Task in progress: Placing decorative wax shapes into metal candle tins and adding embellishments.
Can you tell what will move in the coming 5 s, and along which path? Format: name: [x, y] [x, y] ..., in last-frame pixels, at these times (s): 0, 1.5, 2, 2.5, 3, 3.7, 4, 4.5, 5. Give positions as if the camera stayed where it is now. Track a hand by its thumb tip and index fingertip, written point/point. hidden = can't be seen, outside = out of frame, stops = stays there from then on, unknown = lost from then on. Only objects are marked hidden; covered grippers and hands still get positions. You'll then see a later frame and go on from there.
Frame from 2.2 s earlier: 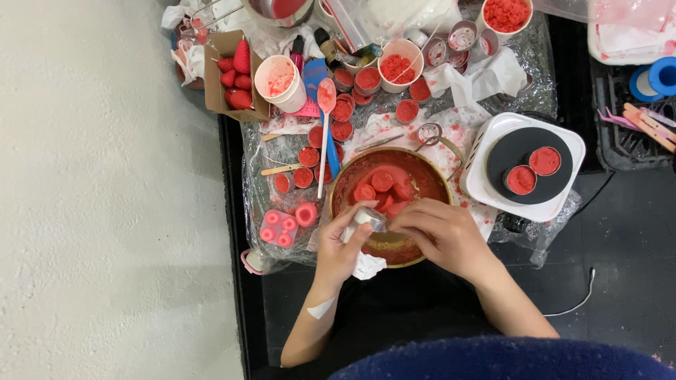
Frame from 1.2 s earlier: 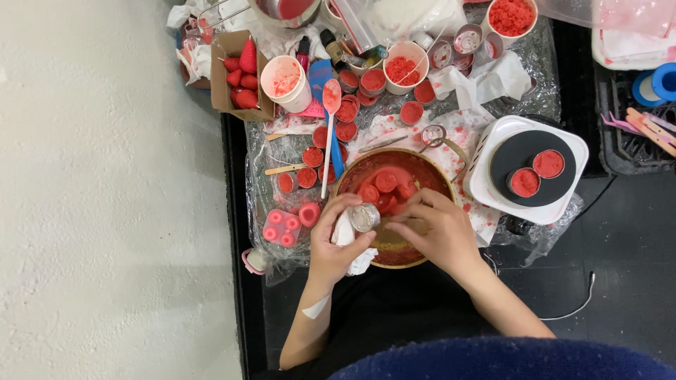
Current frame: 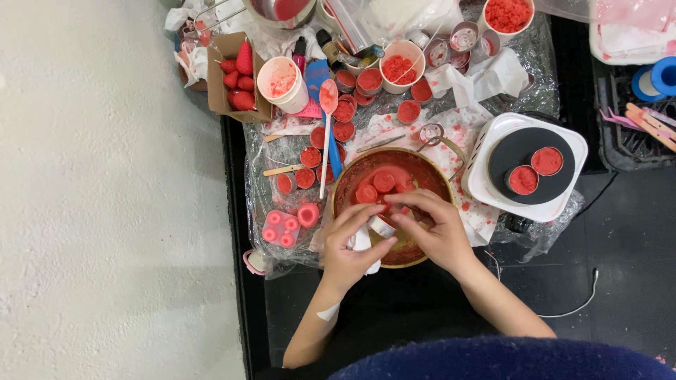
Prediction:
metal tealight tin with red wax: [381, 225] [370, 214] [375, 220] [373, 217] [370, 218] [367, 217] [373, 222] stops
crumpled white tissue: [364, 251] [367, 262] [368, 265] [369, 264] [368, 264] [368, 262] [371, 261] [369, 257] [372, 253]
thin metal pick: hidden [393, 216] [395, 214] [389, 222] [382, 231] [389, 209] [387, 214] [399, 218] [412, 223]
left hand: [391, 239]/[378, 206] [376, 227]/[365, 196] [382, 235]/[371, 201] [383, 235]/[372, 201] [380, 234]/[368, 201] [370, 227]/[367, 202] [374, 231]/[372, 210] [376, 227]/[375, 208] [379, 228]/[377, 210]
right hand: [395, 218]/[389, 200] [396, 221]/[393, 208] [400, 217]/[397, 206] [394, 233]/[391, 223] [392, 235]/[387, 227] [404, 217]/[400, 206] [397, 221]/[397, 214] [394, 230]/[391, 223] [397, 222]/[395, 213]

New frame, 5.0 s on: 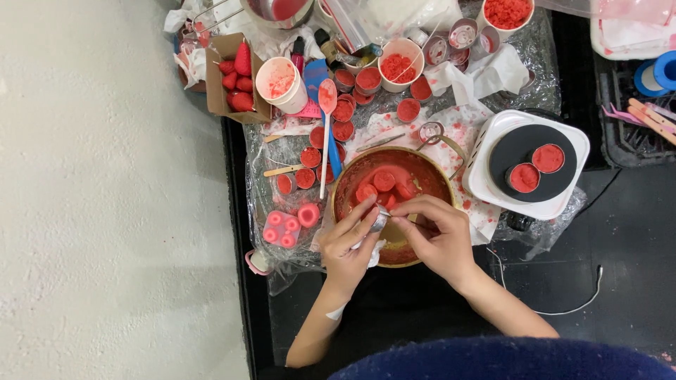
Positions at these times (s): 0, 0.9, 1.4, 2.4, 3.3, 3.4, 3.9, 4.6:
metal tealight tin with red wax: [378, 220] [378, 216] [371, 215] [351, 217] [376, 221] [380, 222] [397, 224] [389, 216]
crumpled white tissue: [373, 252] [377, 252] [377, 251] [367, 243] [376, 212] [381, 201] [396, 196] [402, 194]
left hand: [379, 227]/[377, 209] [384, 225]/[378, 205] [378, 225]/[372, 205] [336, 216]/[354, 200] [375, 228]/[372, 203] [382, 231]/[378, 200] [403, 234]/[392, 205] [405, 224]/[383, 194]
right hand: [397, 221]/[396, 212] [397, 217]/[397, 210] [405, 215]/[405, 208] [381, 224]/[386, 224] [384, 220]/[381, 198] [388, 214]/[380, 192] [399, 202]/[392, 204] [403, 204]/[391, 190]

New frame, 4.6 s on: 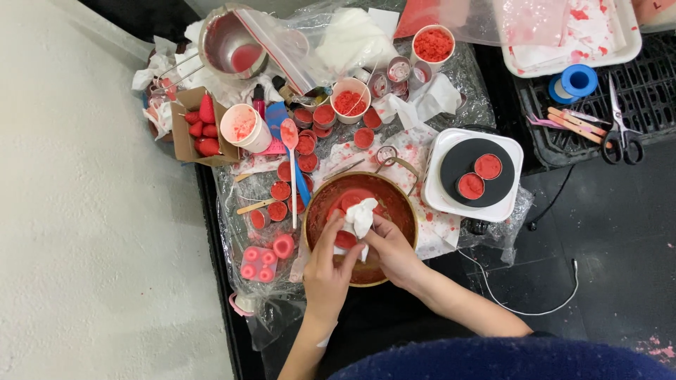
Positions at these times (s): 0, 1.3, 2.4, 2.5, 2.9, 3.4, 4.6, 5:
metal tealight tin with red wax: [345, 239] [345, 242] [335, 166] [340, 157] [349, 151] hidden [332, 151] [332, 151]
metal tealight tin with red wax: [363, 138] [363, 138] [363, 138] [363, 138] [363, 138] [356, 141] [338, 215] [350, 214]
crumpled white tissue: [360, 217] [365, 226] [369, 229] [369, 229] [370, 236] [366, 225] [332, 271] [337, 270]
left hand: [362, 244]/[337, 219] [360, 245]/[337, 227] [345, 166]/[332, 148] [349, 161]/[339, 136] [358, 160]/[342, 131] [372, 153]/[363, 121] [341, 232]/[328, 195] [355, 233]/[342, 199]
right hand: [362, 227]/[350, 216] [361, 242]/[351, 228] [374, 242]/[375, 223] [375, 241]/[373, 223] [375, 246]/[372, 225] [381, 239]/[375, 219] [368, 233]/[364, 211] [366, 229]/[367, 224]

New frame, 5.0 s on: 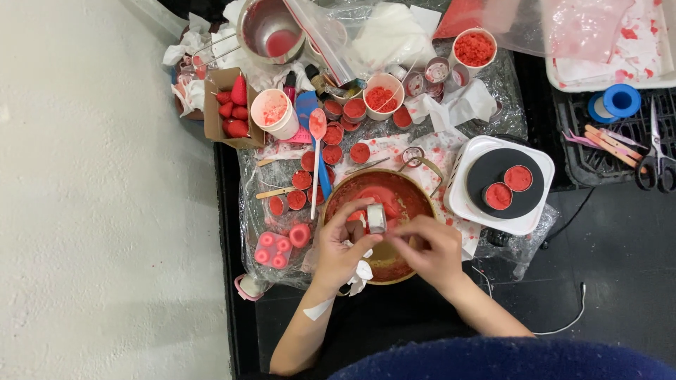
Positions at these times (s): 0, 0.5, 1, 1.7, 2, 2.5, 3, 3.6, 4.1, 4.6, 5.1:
metal tealight tin with red wax: [375, 218] [382, 220] [380, 220] [378, 235] [378, 242] [382, 240] [387, 239] [382, 238] [401, 237] [397, 154] hidden
crumpled white tissue: [359, 273] [361, 271] [361, 273] [397, 224] [395, 226] [404, 226] [403, 228] [400, 219] [418, 209] [399, 240] [397, 247]
thin metal pick: hidden hidden hidden hidden hidden [431, 206] [417, 205] [418, 205] hidden hidden hidden
left hand: [381, 238]/[371, 202] [381, 240]/[365, 189] [385, 241]/[375, 205] [380, 255]/[367, 218] [385, 252]/[377, 227] [401, 252]/[397, 228] [399, 251]/[382, 225] [383, 245]/[382, 222] [411, 243]/[404, 220] [397, 161]/[401, 134] [409, 131]/[410, 131]
right hand: [392, 235]/[394, 230] [397, 233]/[398, 233] [396, 236]/[399, 234] [393, 252]/[417, 234] [396, 250]/[392, 217] [408, 230]/[401, 212] [401, 237]/[389, 215] [399, 236]/[393, 206] [415, 222]/[418, 196] [399, 246]/[410, 238] [400, 254]/[422, 250]

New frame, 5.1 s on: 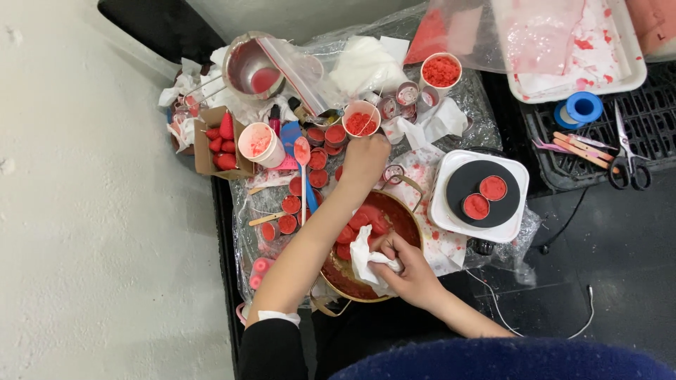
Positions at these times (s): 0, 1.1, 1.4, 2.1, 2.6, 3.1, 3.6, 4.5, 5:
metal tealight tin with red wax: hidden [366, 169] [319, 230] [312, 254] [323, 249] [326, 248] [328, 248] [327, 264] [329, 260]
crumpled white tissue: [369, 259] [380, 248] [358, 248] [328, 301] [337, 307] [338, 305] [344, 307] [352, 307] [353, 310]
left hand: [378, 149]/[378, 149] [374, 187]/[357, 153] [323, 250]/[329, 213] [324, 267]/[312, 235] [308, 247]/[336, 235] [316, 255]/[337, 236] [323, 257]/[338, 230] [347, 268]/[335, 257] [349, 268]/[337, 248]
right hand: [372, 266]/[392, 259] [378, 259]/[398, 256] [364, 247]/[377, 245] [374, 250]/[372, 240] [364, 253]/[363, 234] [358, 255]/[356, 244] [354, 257]/[349, 247] [357, 268]/[353, 263] [358, 270]/[353, 264]

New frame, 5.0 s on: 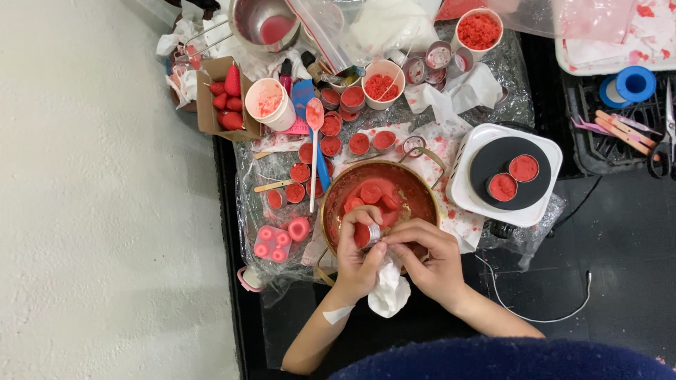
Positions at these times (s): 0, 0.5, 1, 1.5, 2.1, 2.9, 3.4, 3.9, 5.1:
metal tealight tin with red wax: [367, 235] [366, 237] [367, 223] [375, 220] [397, 215] [377, 227] [374, 226] [373, 223] [363, 224]
crumpled white tissue: [388, 289] [389, 289] [381, 281] [374, 299] [354, 282] [364, 286] stops
thin metal pick: hidden hidden hidden hidden hidden [398, 232] [393, 232] hidden [408, 209]
left hand: [385, 245]/[372, 222] [385, 245]/[374, 219] [378, 233]/[372, 205] [364, 229]/[378, 207] [368, 240]/[365, 225] [384, 244]/[371, 209] [383, 244]/[370, 211] [381, 241]/[369, 206] [371, 241]/[365, 206]
right hand: [392, 246]/[389, 240] [392, 244]/[390, 238] [415, 223]/[401, 207] [380, 243]/[391, 203] [408, 220]/[395, 203] [410, 232]/[401, 226] [404, 237]/[398, 231] [404, 232]/[400, 224] [417, 215]/[415, 204]

